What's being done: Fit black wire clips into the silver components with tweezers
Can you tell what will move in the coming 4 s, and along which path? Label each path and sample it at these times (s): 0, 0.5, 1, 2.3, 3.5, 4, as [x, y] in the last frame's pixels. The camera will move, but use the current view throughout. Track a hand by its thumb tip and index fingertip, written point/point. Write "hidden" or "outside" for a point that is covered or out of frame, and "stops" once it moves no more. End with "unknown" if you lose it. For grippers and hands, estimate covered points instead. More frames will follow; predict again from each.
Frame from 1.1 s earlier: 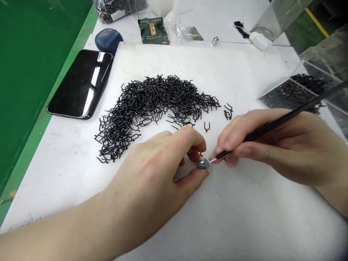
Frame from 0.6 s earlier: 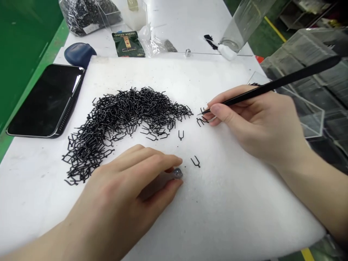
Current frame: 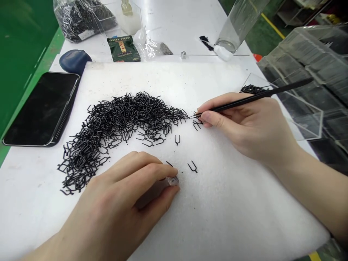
long black tweezers: [253, 98] [254, 97] [256, 97] [222, 154] [213, 160] [217, 157]
right hand: [199, 117]/[198, 117] [199, 116]/[200, 117] [198, 116]/[199, 119] [183, 173]/[183, 181] [184, 179]/[181, 186] [188, 168]/[190, 171]

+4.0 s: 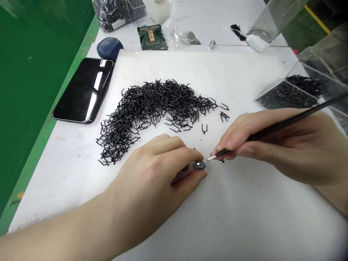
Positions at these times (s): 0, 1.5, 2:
long black tweezers: hidden [279, 169] [294, 201]
small round silver component: [200, 165] [193, 155] [194, 151]
left hand: [192, 166]/[197, 167] [189, 157]/[195, 157] [197, 160]/[216, 153]
right hand: [219, 152]/[226, 151] [258, 144]/[235, 161] [199, 153]/[194, 158]

